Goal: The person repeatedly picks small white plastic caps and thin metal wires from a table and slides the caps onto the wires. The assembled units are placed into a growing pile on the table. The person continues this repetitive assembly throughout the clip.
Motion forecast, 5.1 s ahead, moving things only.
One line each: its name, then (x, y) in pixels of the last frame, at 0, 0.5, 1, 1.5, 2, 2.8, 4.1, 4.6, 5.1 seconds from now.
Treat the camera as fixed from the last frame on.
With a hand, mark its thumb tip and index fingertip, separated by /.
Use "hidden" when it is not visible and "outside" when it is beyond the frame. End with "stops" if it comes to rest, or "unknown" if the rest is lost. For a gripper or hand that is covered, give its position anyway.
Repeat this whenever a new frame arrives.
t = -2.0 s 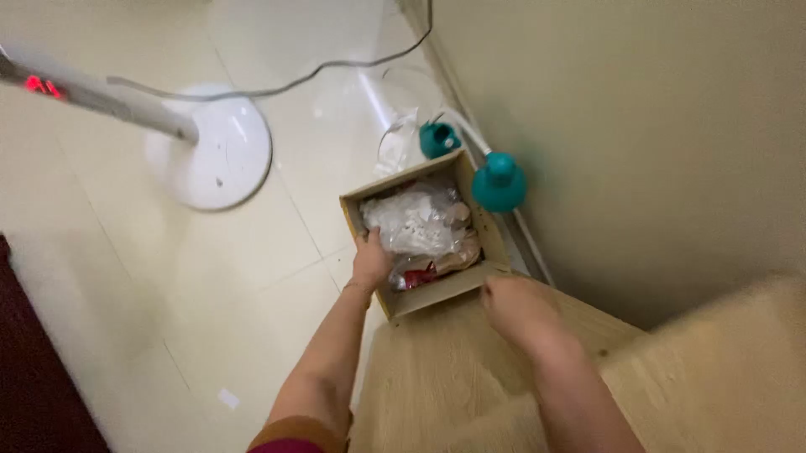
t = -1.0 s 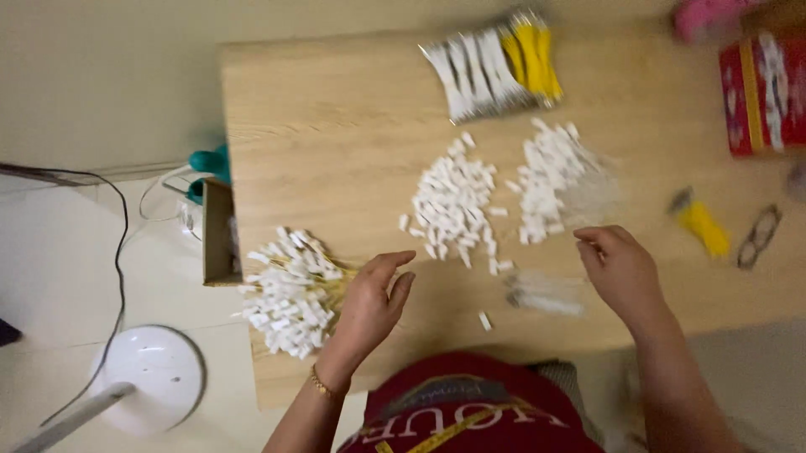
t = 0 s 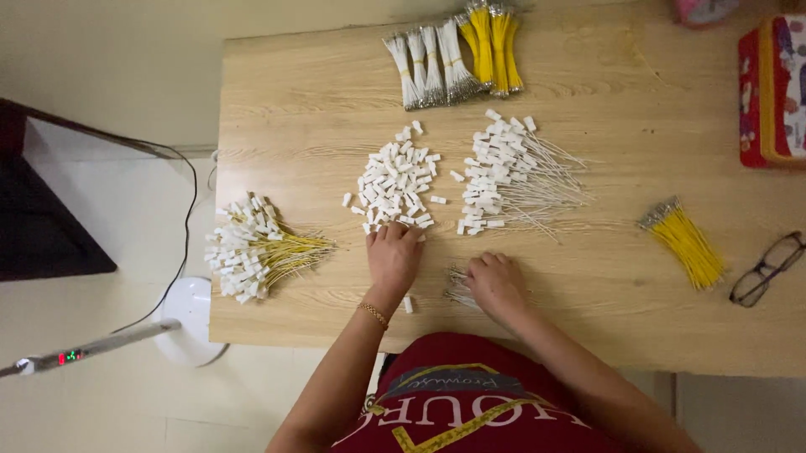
small bunch of thin white wires: hidden (459, 286) (473, 258) (448, 282) (482, 264) (470, 270) (466, 251) (471, 272) (472, 267)
small white plastic cap: (438, 199) hidden hidden hidden (445, 240) (442, 247) (426, 284) hidden hidden
small white plastic cap: (408, 305) (408, 305) (408, 305) hidden hidden hidden hidden hidden (445, 267)
left hand: (421, 241)/(421, 233) (440, 205)/(437, 198) (420, 227)/(421, 212) (444, 236)/(451, 222) (431, 249)/(436, 229) (428, 255)/(427, 242) (358, 323)/(355, 313) (433, 270)/(438, 255) (430, 260)/(436, 255)
right hand: (467, 282)/(474, 279) (463, 288)/(456, 284) (469, 263)/(463, 264) (439, 296)/(439, 299) (462, 271)/(463, 270) (448, 270)/(451, 266) (460, 253)/(461, 250) (454, 279)/(454, 268) (452, 269)/(450, 268)

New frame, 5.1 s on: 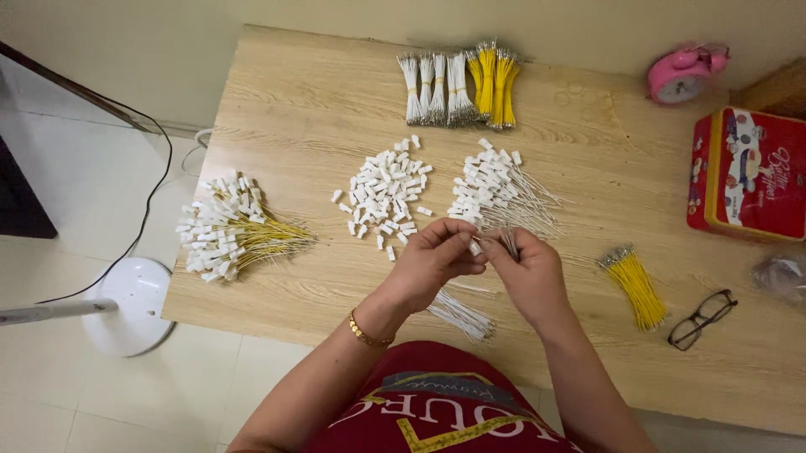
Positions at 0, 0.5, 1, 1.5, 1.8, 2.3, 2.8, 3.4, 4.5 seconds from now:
small bunch of thin white wires: (508, 243) (514, 244) (508, 248) (504, 249) (499, 257) (496, 259) (499, 259) (495, 270) (500, 243)
small white plastic cap: (475, 248) (467, 234) (470, 244) (468, 241) (463, 245) (464, 250) (460, 249) (469, 265) (473, 237)
left hand: (465, 235)/(470, 231) (464, 243)/(472, 218) (460, 249)/(467, 236) (453, 237)/(465, 230) (450, 238)/(460, 232) (451, 243)/(461, 239) (449, 241)/(459, 237) (458, 261)/(464, 255) (466, 232)/(470, 223)
right hand: (487, 243)/(485, 243) (490, 243)/(492, 245) (491, 250)/(490, 245) (487, 249)/(490, 249) (484, 256)/(484, 258) (482, 258)/(480, 257) (483, 255)/(484, 253) (481, 273)/(485, 274) (483, 249)/(487, 249)

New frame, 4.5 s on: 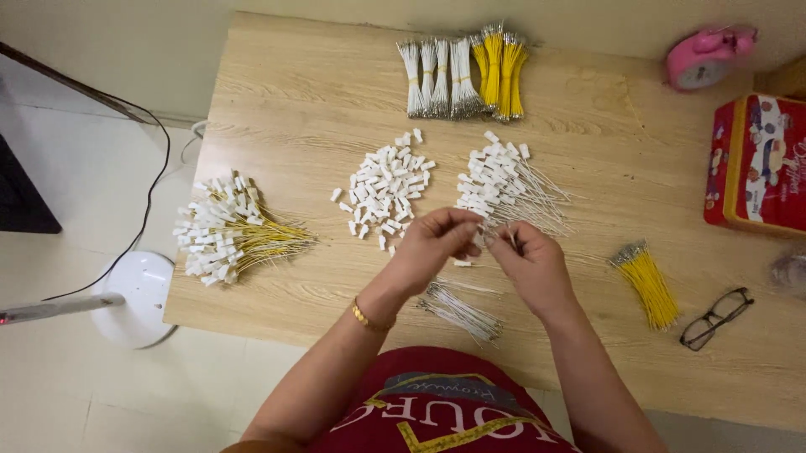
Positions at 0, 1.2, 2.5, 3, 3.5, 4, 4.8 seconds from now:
small bunch of thin white wires: (508, 238) (524, 240) (513, 257) (501, 272) (500, 275) (497, 258) (498, 261)
small white plastic cap: (479, 232) (469, 232) (481, 252) (471, 264) (473, 264) (471, 255) (473, 252)
left hand: (472, 226)/(476, 216) (457, 215)/(471, 212) (471, 244)/(480, 237) (461, 258)/(468, 254) (465, 257)/(472, 253) (461, 249)/(468, 245) (464, 250)/(468, 242)
right hand: (490, 244)/(493, 244) (503, 239)/(498, 239) (501, 258)/(499, 261) (484, 276)/(487, 280) (488, 270)/(490, 278) (486, 258)/(484, 265) (479, 263)/(482, 268)

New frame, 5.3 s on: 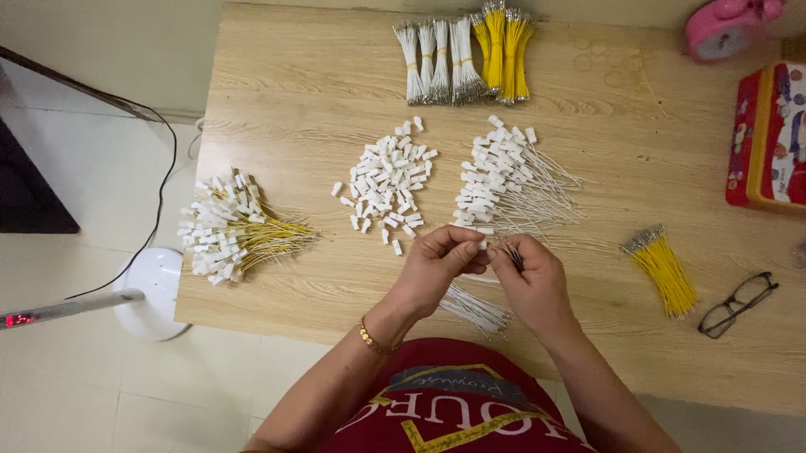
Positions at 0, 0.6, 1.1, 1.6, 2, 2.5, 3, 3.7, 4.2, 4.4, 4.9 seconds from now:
small bunch of thin white wires: (513, 255) (510, 247) (523, 238) (535, 246) (488, 248) (489, 254) (491, 250) (512, 254) (509, 256) (506, 259) (497, 258)
small white plastic cap: (398, 248) (398, 248) (398, 248) (424, 251) (445, 254) (471, 257) (473, 253) (464, 240) (469, 241) (472, 246) (473, 253)
left hand: (471, 244)/(478, 236) (470, 240)/(476, 232) (472, 241)/(475, 233) (407, 255)/(393, 240) (413, 251)/(415, 237) (468, 246)/(472, 242) (471, 242)/(472, 241) (456, 233)/(460, 222) (452, 231)/(458, 229) (457, 232)/(457, 236) (464, 236)/(458, 245)
right hand: (496, 253)/(494, 261) (493, 249)/(489, 254) (520, 230)/(512, 232) (532, 243)/(531, 246) (481, 253)/(476, 252) (484, 261)/(482, 257) (488, 254)/(483, 252) (492, 259)/(493, 251) (491, 255)/(496, 250) (491, 259)/(494, 255) (484, 260)/(482, 256)

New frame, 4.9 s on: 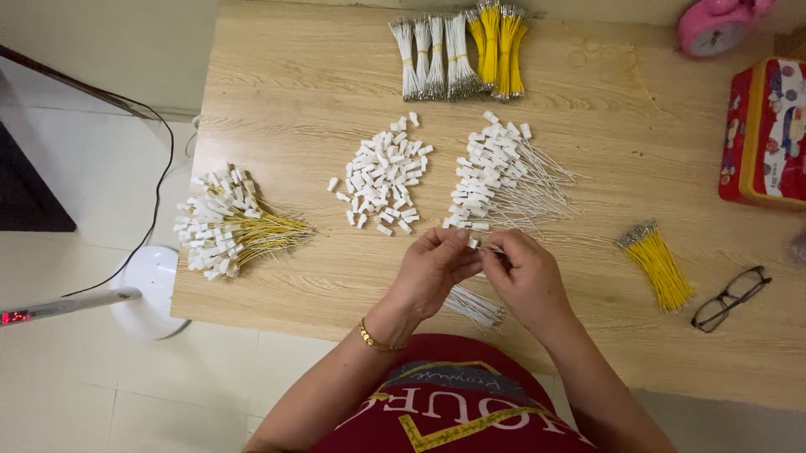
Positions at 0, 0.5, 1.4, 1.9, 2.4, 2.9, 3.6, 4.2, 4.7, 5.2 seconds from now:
small bunch of thin white wires: (496, 252) (497, 251) (497, 247) (510, 248) (506, 251) (500, 255) (510, 241) (510, 241) (517, 241) (511, 244)
small white plastic cap: (404, 226) (427, 233) (470, 246) (468, 242) (471, 242) (473, 244) hidden hidden hidden hidden
small white plastic cap: hidden hidden (428, 207) (428, 207) (428, 207) (428, 207) (454, 223) (477, 237) (471, 229) (471, 233)
left hand: (463, 230)/(457, 239) (436, 239)/(411, 225) (465, 244)/(466, 232) (459, 239)/(461, 223) (459, 238)/(462, 231) (461, 236)/(463, 231) (430, 222)/(428, 214) (466, 232)/(474, 219) stops
right hand: (483, 253)/(482, 249) (496, 255)/(490, 249) (483, 254)/(481, 245) (489, 254)/(490, 248) (488, 251)/(490, 245) (485, 257)/(483, 252) (503, 245)/(498, 243) (493, 243)/(490, 231) (499, 243)/(499, 237) (495, 245)/(493, 239)

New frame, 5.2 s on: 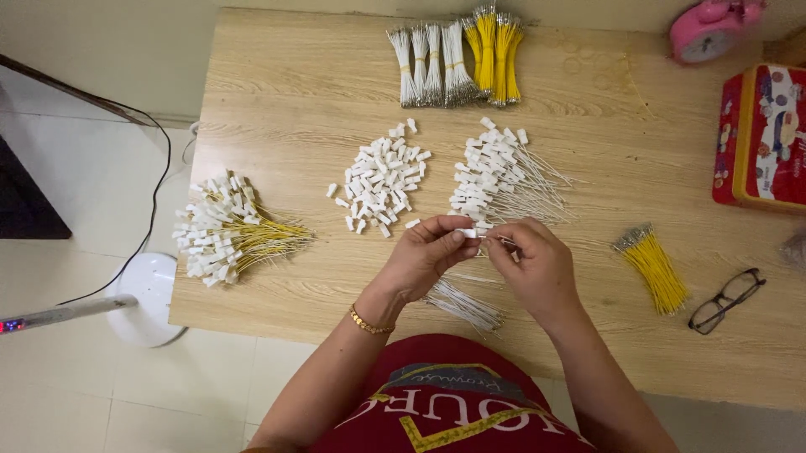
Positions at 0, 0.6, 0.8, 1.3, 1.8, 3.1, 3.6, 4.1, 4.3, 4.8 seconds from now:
small bunch of thin white wires: (506, 243) (498, 252) (492, 252) (497, 235) hidden hidden hidden hidden hidden hidden
pile of capped white wires: (500, 176) (500, 176) (500, 176) (500, 176) (500, 176) (500, 176) (500, 176) (501, 177) (502, 161) (517, 162)
small white plastic cap: (412, 223) (412, 223) (412, 223) (442, 226) (474, 230) (477, 235) (477, 238) hidden hidden hidden
left hand: (460, 235)/(467, 222) (463, 240)/(469, 230) (463, 248)/(468, 238) (412, 232)/(412, 225) (463, 234)/(465, 220) (463, 232)/(467, 228) (468, 236)/(468, 231) (409, 237)/(411, 226) (405, 278)/(408, 269) (435, 325)/(437, 314)
right hand: (490, 244)/(489, 238) (485, 253)/(483, 250) (486, 257)/(482, 253) (503, 243)/(492, 230) (490, 241)/(485, 233) (490, 247)/(488, 249) (482, 250)/(485, 248) (468, 240)/(486, 214) (473, 214)/(495, 191) (456, 303)/(468, 286)

